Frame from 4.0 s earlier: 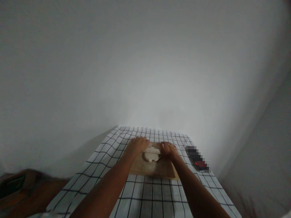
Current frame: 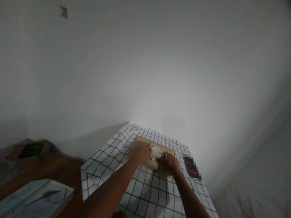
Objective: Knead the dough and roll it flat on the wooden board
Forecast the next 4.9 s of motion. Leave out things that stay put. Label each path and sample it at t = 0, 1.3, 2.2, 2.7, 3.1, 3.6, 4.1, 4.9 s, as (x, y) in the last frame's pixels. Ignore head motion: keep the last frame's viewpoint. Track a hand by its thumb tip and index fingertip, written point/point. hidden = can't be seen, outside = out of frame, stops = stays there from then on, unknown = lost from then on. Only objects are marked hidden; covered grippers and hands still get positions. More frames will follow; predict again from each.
wooden rolling pin: (156, 154) (158, 147) (158, 149) (157, 151) (156, 155) (153, 161) (155, 159) (156, 154)
left hand: (150, 150)/(151, 147) (158, 134)/(156, 136) (154, 142)/(153, 142) (152, 146)/(152, 146) (148, 155)/(152, 150) (143, 167)/(151, 157) (149, 159)/(152, 153) (153, 148)/(153, 146)
right hand: (164, 158)/(164, 156) (167, 145)/(167, 145) (166, 150)/(165, 149) (166, 151)/(165, 151) unknown

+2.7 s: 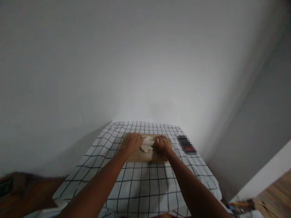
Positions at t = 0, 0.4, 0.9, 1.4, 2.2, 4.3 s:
wooden rolling pin: (149, 142) (148, 147) (145, 154) (147, 151) (148, 146) (148, 141)
left hand: (142, 139)/(142, 139) (139, 150)/(142, 143) (135, 165)/(142, 151) (140, 154)/(143, 146) (143, 141)/(143, 138) (143, 137)/(144, 135)

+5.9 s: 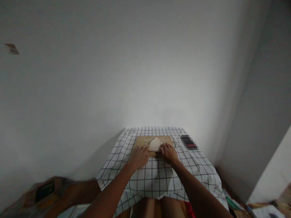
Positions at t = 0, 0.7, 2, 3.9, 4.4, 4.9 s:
wooden rolling pin: (154, 150) (158, 143) (157, 138) (155, 144) (154, 147) (154, 152)
left hand: (148, 155)/(150, 147) (153, 139)/(154, 137) (151, 132)/(148, 132) (148, 143)/(151, 140) (147, 149)/(150, 143) (144, 157)/(148, 149)

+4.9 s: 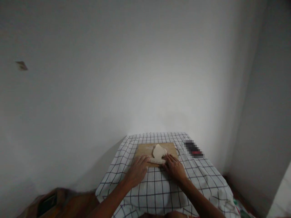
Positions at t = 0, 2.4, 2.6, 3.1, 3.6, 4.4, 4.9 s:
wooden rolling pin: (156, 161) (159, 144) (159, 145) (159, 147) (157, 152) (156, 160) (157, 159)
piece of white dough: (159, 152) (162, 154) (161, 153) (160, 152) (158, 151) (159, 151) (162, 146)
left hand: (146, 167)/(150, 158) (154, 137)/(152, 139) (153, 138)/(152, 139) (153, 144)/(153, 143) (152, 154)/(154, 147) (152, 154)/(152, 155) (161, 142)/(161, 142)
right hand: (164, 165)/(164, 156) (165, 137)/(165, 138) (166, 141)/(165, 141) (166, 145)/(165, 145) unknown

